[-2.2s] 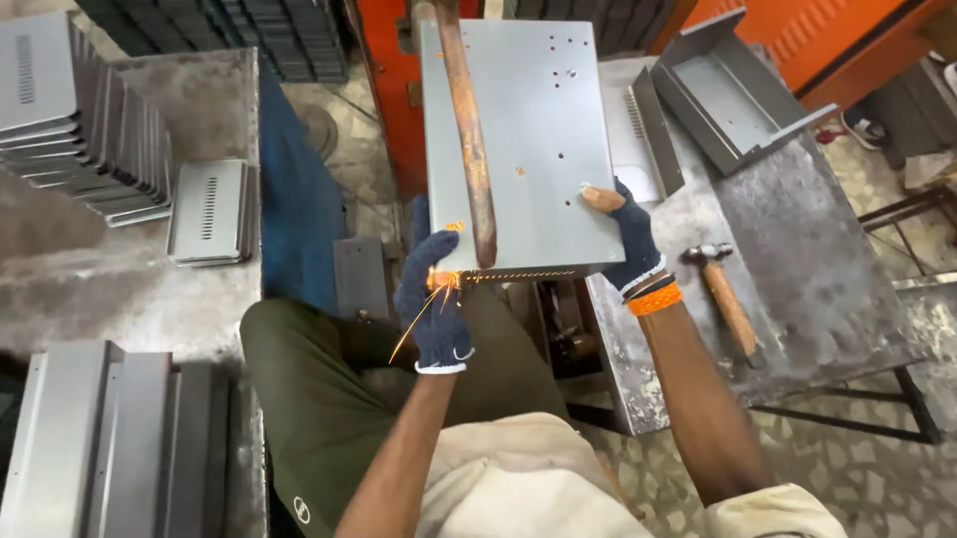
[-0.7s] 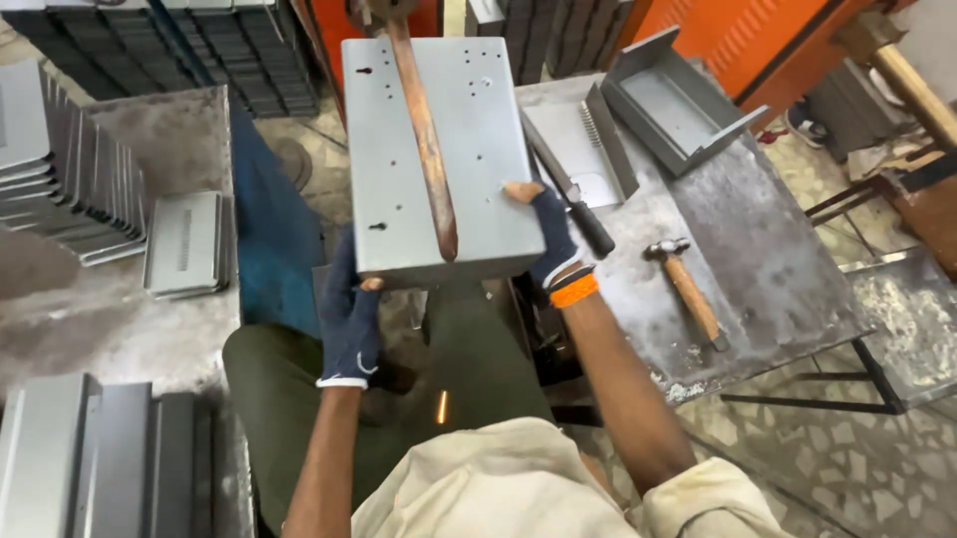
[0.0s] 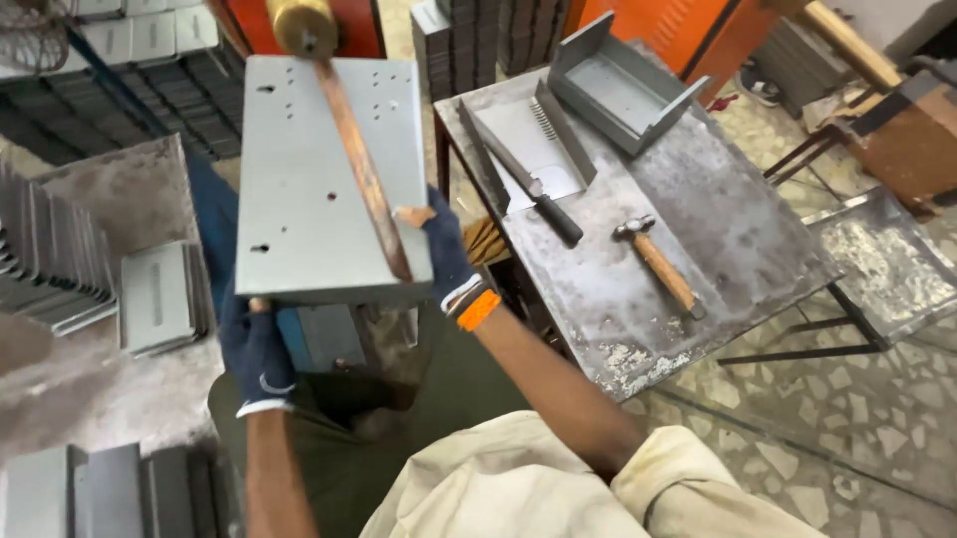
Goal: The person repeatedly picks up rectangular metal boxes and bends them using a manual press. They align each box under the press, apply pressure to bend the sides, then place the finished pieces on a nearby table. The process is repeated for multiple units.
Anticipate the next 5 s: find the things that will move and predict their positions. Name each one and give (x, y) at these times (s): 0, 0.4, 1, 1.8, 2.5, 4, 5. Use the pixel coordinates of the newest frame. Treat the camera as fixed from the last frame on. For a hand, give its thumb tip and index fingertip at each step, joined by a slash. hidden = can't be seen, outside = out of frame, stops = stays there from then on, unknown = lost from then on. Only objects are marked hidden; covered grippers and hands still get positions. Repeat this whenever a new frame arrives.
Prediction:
gray metal box with vented ends: (332, 176) (403, 174) (414, 272) (423, 260) (438, 253) (458, 230) (458, 213)
left hand: (264, 295)/(246, 270) (332, 266)/(288, 250) (342, 244)/(323, 240) (347, 237)/(328, 233) (350, 224)/(336, 219) (373, 255)/(340, 207) (376, 274)/(339, 218)
right hand: (402, 214)/(409, 179) (484, 220)/(474, 214) (457, 171)/(465, 120) (502, 171)/(497, 152) (499, 163)/(485, 157) (401, 191)/(420, 201) (408, 208)/(428, 213)

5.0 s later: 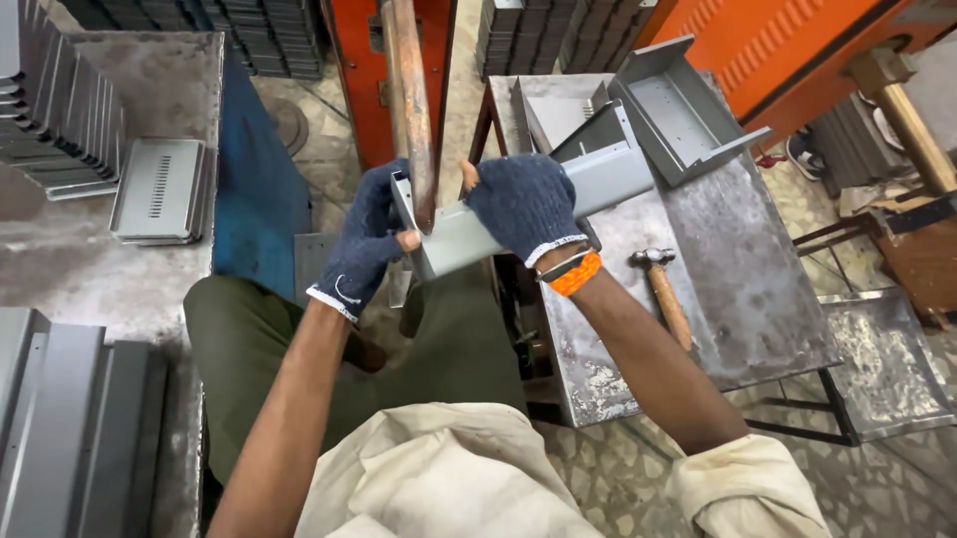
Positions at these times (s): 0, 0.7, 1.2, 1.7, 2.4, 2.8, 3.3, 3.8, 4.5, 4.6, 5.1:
gray metal box with vented ends: (520, 202) (526, 201) (520, 179) (504, 187) (518, 212) (402, 297) (399, 272) (324, 174) (313, 174) (318, 166) (337, 141)
left hand: (423, 236)/(403, 170) (427, 244)/(410, 177) (423, 224)/(400, 160) (428, 235)/(394, 176) (350, 187)/(416, 183) (278, 265)/(337, 252) (392, 229)/(365, 277) (398, 160)/(373, 168) (399, 183)/(376, 182) (403, 178)/(385, 179) (414, 143)/(405, 140)
right hand: (472, 181)/(489, 193) (475, 187)/(487, 190) (460, 154)/(485, 177) (455, 171)/(472, 177) (470, 183)/(485, 194) (514, 237)/(520, 282) (567, 228)/(565, 206) (440, 246)/(458, 183) (439, 268)/(457, 214) (439, 255)/(465, 210) (476, 191)/(476, 176)

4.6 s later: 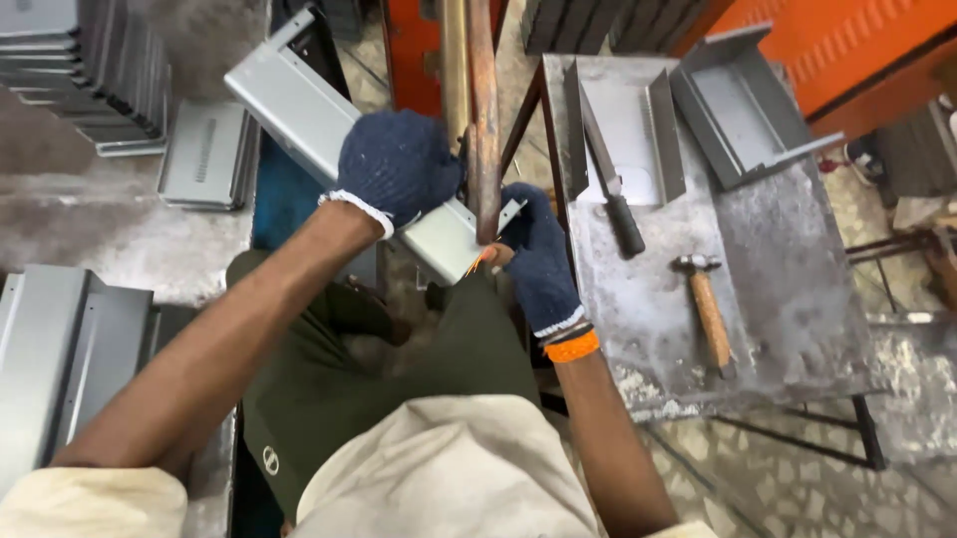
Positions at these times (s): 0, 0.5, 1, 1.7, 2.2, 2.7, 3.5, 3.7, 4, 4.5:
gray metal box with vented ends: (371, 152) (390, 126) (382, 177) (696, 360) (646, 350) (724, 346) (721, 317) stops
wooden-handled ball-peen hammer: (707, 311) (707, 311) (707, 311) (707, 311) (698, 298) (822, 256) (604, 167) (588, 184) stops
gray folded metal box body with holes: (42, 366) (42, 366) (42, 366) (42, 366) (42, 366) (42, 366) (42, 366) (42, 366) outside (146, 168)
small vented metal end plate: (205, 152) (205, 152) (205, 152) (205, 152) (205, 152) (205, 152) (205, 152) (205, 152) (205, 152) (174, 189)
left hand: (451, 165)/(432, 166) (463, 129)/(453, 125) (454, 177)/(428, 195) (643, 397)/(655, 343) (540, 359)/(552, 349) (626, 315)/(645, 310) (375, 265)/(376, 258) (132, 334)/(45, 303) (74, 380)/outside (103, 171)/(17, 126)
right hand: (483, 247)/(511, 201) (525, 183)/(526, 167) (539, 218)/(538, 181) (682, 376)/(680, 384) (695, 313)/(700, 313) (806, 281)/(814, 264) (602, 194)/(607, 175) (497, 274)/(496, 266) (313, 317)/(306, 298) (266, 248)/(280, 164)

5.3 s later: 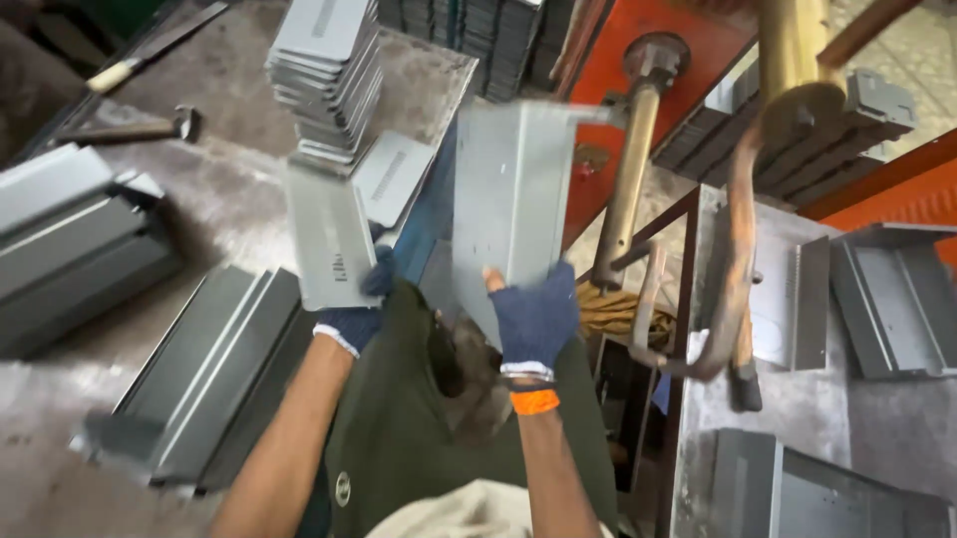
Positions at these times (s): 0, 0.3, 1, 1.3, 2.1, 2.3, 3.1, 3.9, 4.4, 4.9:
gray folded metal box body with holes: (516, 209) (775, 286) (819, 381) (793, 399) (825, 381) (824, 361) (818, 333) (789, 362) (798, 338) (804, 324)
small vented metal end plate: (330, 235) (379, 293) (525, 309) (586, 352) (630, 325) (633, 305) (639, 292) (652, 416) (700, 415) (693, 408)
left hand: (319, 231)/(362, 232) (380, 301)/(422, 288) (556, 336)/(554, 322) (593, 337)/(588, 349) (651, 388)/(623, 315) (648, 406)/(614, 287) (652, 397)/(623, 271) (623, 355)/(635, 305) (673, 356)/(697, 333) (666, 356)/(687, 329)
right hand: (483, 274)/(551, 262) (663, 347)/(731, 319) (784, 425)/(763, 405) (728, 433)/(713, 428) (742, 405)/(732, 390) (745, 372)/(743, 366) (735, 354)/(729, 353) (779, 417)/(781, 402) (816, 386)/(800, 365) (806, 379)/(800, 358)

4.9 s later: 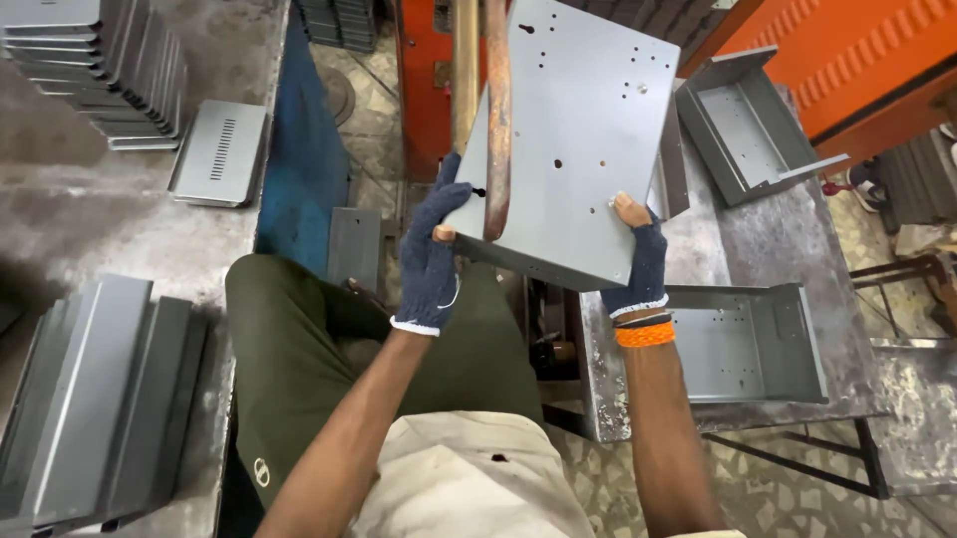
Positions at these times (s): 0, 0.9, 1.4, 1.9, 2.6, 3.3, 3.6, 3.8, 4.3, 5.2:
gray folded metal box body with holes: (568, 142) (564, 134) (537, 136) (485, 122) (525, 184) (579, 191) (583, 193) (586, 199) (587, 190) (582, 203)
small vented metal end plate: (535, 266) (566, 261) (527, 266) (460, 254) (465, 252) (465, 237) (465, 239) (464, 239) (463, 229) (455, 258)
left hand: (454, 216)/(472, 185) (517, 252)/(490, 204) (463, 260)/(414, 184) (398, 238)/(364, 181) (458, 226)/(416, 208) (487, 253)/(459, 175) (484, 254)/(459, 182) (483, 258)/(459, 184) (465, 247)/(457, 169) (386, 200)/(458, 193)
right hand: (626, 204)/(621, 188) (641, 179)/(635, 170) (611, 190)/(606, 183) (550, 190)/(551, 168) (551, 224)/(566, 218) (539, 180)/(558, 184) (538, 179)/(556, 186) (536, 177)/(558, 186) (541, 179)/(553, 186) (522, 185)/(547, 204)

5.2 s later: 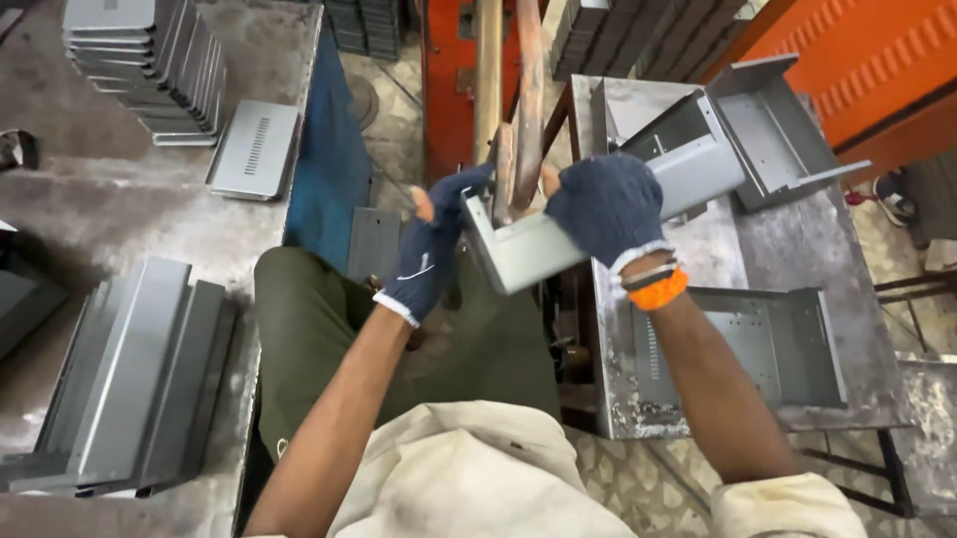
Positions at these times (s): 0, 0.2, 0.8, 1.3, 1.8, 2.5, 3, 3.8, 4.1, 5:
gray folded metal box body with holes: (606, 197) (549, 293) (400, 147) (403, 154) (404, 158) (401, 158) (410, 155) (412, 152) (411, 144) (416, 135)
small vented metal end plate: (481, 247) (453, 304) (515, 242) (522, 232) (522, 235) (524, 233) (526, 229) (526, 230) (525, 226) (526, 215)
left hand: (421, 187)/(487, 185) (360, 260)/(413, 247) (472, 149)/(457, 147) (472, 145)/(458, 138) (471, 141)/(458, 138) (469, 143)/(465, 140) (478, 141)/(469, 134) (482, 141)/(470, 133) (479, 136)/(466, 139) (485, 123)/(474, 125)
right hand: (548, 179)/(571, 199) (559, 234)/(588, 293) (517, 233)/(542, 177) (515, 236)/(543, 179) (512, 240)/(540, 180) (528, 244)/(540, 183) (522, 235)/(544, 176) (516, 240)/(541, 183) (530, 242)/(543, 182) (552, 191)/(547, 170)

